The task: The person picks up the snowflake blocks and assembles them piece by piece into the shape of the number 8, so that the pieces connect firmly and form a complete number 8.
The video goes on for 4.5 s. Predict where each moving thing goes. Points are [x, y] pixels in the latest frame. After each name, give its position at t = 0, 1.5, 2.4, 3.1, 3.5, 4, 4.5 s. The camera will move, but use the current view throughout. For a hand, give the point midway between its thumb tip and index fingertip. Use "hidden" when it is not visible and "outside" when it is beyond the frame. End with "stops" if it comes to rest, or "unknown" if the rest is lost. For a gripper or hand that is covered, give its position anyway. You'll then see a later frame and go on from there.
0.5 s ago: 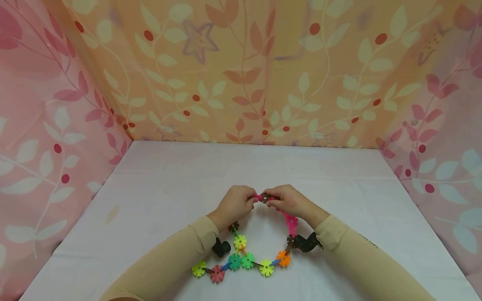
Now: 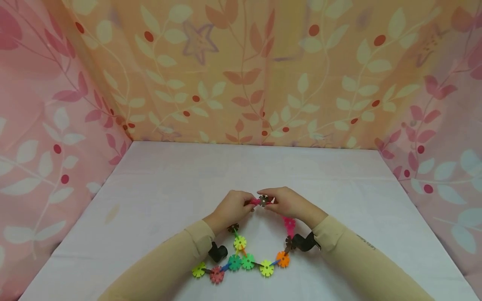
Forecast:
multicolored snowflake block assembly: [241, 245] [241, 245] [240, 247] [240, 249] [244, 248] [245, 243] [245, 231]
left hand: [255, 208] [252, 208] [252, 209] [229, 246] [237, 252] [239, 242] [239, 227]
right hand: [260, 204] [258, 205] [258, 208] [255, 221] [250, 229] [255, 233] [259, 232]

